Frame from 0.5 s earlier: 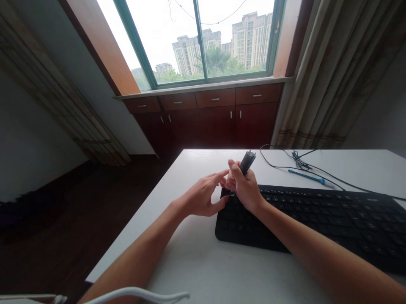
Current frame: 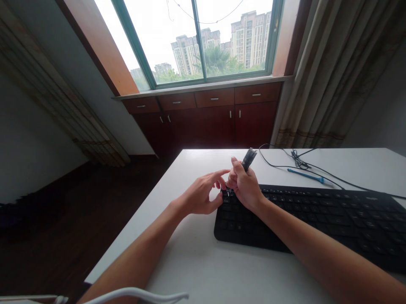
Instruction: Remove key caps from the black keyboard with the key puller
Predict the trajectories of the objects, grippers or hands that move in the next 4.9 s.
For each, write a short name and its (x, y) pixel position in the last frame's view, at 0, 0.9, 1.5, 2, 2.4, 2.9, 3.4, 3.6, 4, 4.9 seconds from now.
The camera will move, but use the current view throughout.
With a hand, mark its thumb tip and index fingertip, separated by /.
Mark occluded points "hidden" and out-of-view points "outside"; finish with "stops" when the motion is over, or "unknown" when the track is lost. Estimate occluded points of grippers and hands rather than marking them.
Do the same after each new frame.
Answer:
left hand: (220, 195)/(232, 173) (236, 202)/(234, 165) (235, 200)/(235, 168) (234, 200)/(237, 171) (225, 196)/(227, 187) (229, 201)/(234, 191) (237, 198)/(240, 180) (235, 196)/(236, 170) (236, 196)/(234, 166) (237, 193)/(233, 166)
right hand: (232, 157)/(238, 174) (224, 164)/(232, 181) (225, 165)/(235, 181) (231, 162)/(241, 178) (228, 162)/(237, 178) (226, 164)/(233, 180) (231, 161)/(237, 178) (229, 160)/(237, 178) (225, 163)/(232, 182) (227, 163)/(233, 183)

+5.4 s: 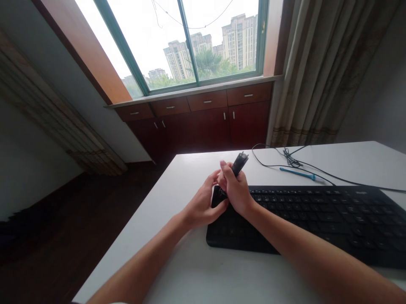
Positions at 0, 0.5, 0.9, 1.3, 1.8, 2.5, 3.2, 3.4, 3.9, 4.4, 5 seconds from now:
black key puller: (236, 169) (244, 166) (246, 166) (244, 166) (243, 167) (242, 167) (229, 171) (223, 173) (231, 171) (227, 175) (230, 175)
black keycap: hidden (223, 191) (217, 185) (205, 179) (208, 180) (209, 177) stops
left hand: (227, 201)/(225, 170) (226, 200)/(226, 189) (217, 188)/(217, 183) (205, 181)/(206, 177) (212, 187)/(210, 178) (213, 183)/(210, 178) (213, 186)/(216, 184) (211, 186)/(214, 186) (211, 194)/(217, 172) (215, 208)/(218, 170) (231, 208)/(224, 169)
right hand: (222, 162)/(228, 182) (232, 155)/(237, 176) (236, 154)/(238, 174) (228, 158)/(235, 175) (227, 159)/(234, 175) (225, 160)/(233, 176) (213, 168)/(222, 186) (210, 172)/(218, 188) (216, 168)/(221, 182) (211, 173)/(221, 190) (216, 169)/(226, 189)

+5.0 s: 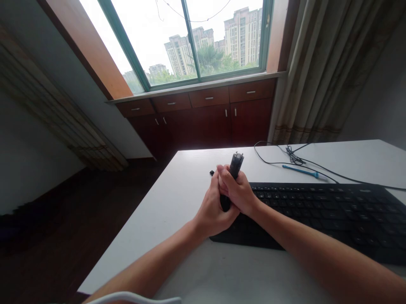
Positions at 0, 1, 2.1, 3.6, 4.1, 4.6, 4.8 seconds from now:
left hand: (234, 204)/(227, 165) (228, 203)/(226, 164) (216, 172)/(232, 169) (217, 171)/(234, 170) (215, 172)/(233, 169) stops

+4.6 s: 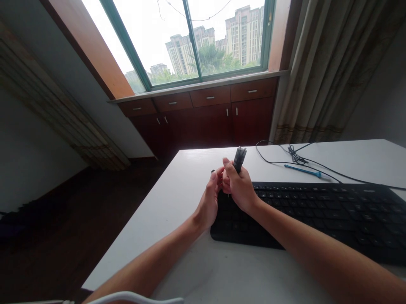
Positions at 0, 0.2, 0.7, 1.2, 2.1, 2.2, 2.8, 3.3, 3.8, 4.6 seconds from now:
left hand: (216, 170)/(233, 167) (217, 169)/(233, 166) (212, 167)/(231, 165) (209, 165)/(229, 164) (217, 174)/(231, 166) (218, 174)/(232, 166) (221, 175)/(235, 166) (221, 175)/(235, 168) (220, 174)/(233, 168) (221, 205)/(223, 193)
right hand: (224, 158)/(231, 179) (221, 160)/(228, 179) (223, 160)/(228, 176) (217, 164)/(224, 179) (221, 165)/(228, 183) (221, 166)/(228, 183) (222, 166)/(229, 181) (222, 166)/(230, 181) (221, 163)/(229, 178) (222, 160)/(231, 178)

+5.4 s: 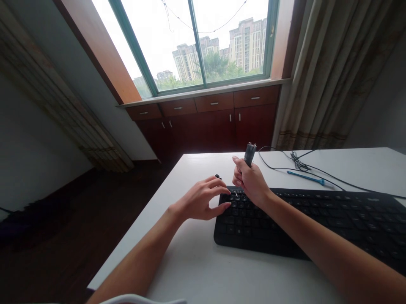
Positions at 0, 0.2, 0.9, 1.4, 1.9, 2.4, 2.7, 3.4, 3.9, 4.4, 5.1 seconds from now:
black key puller: (247, 160) (244, 163) (240, 168) (242, 169) (247, 168) (248, 168) (247, 168) (237, 169) stops
left hand: (228, 206)/(231, 196) (229, 206)/(232, 197) (229, 206)/(231, 198) (229, 206)/(232, 197) (235, 203)/(234, 178) (232, 201)/(233, 189) (231, 202)/(234, 198) (229, 197)/(233, 197) (229, 196)/(233, 197) (229, 198)/(233, 198) (232, 205)/(233, 197)
right hand: (232, 156)/(242, 171) (229, 159)/(240, 174) (226, 162)/(234, 176) (230, 163)/(235, 177) (234, 161)/(238, 179) (236, 158)/(241, 178) (234, 159)/(241, 177) (226, 168)/(236, 184) (226, 168)/(238, 185) (225, 172)/(235, 188) (225, 174)/(234, 186)

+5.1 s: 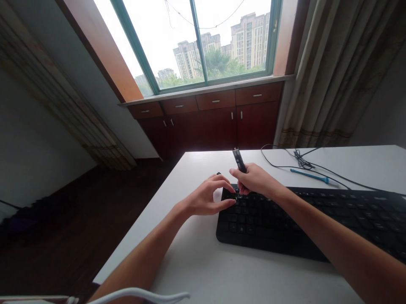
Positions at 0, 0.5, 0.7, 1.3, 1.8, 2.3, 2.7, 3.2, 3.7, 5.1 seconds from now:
black key puller: (241, 165) (240, 166) (238, 168) (239, 168) (241, 169) (240, 173) (233, 179) (236, 171) (237, 181) (256, 165)
left hand: (234, 202)/(236, 195) (235, 203)/(236, 194) (234, 204)/(236, 194) (233, 204)/(235, 192) (233, 204)/(234, 190) (234, 205)/(236, 190) (234, 204)/(237, 189) (234, 205)/(235, 191) (235, 203)/(235, 190) (232, 200)/(236, 181)
right hand: (228, 172)/(237, 183) (228, 174)/(235, 183) (228, 176)/(233, 184) (229, 175)/(235, 184) (229, 170)/(235, 185) (228, 173)/(236, 186) (227, 182)/(232, 188) (228, 175)/(234, 185) (227, 183)/(237, 189) (244, 160)/(245, 174)

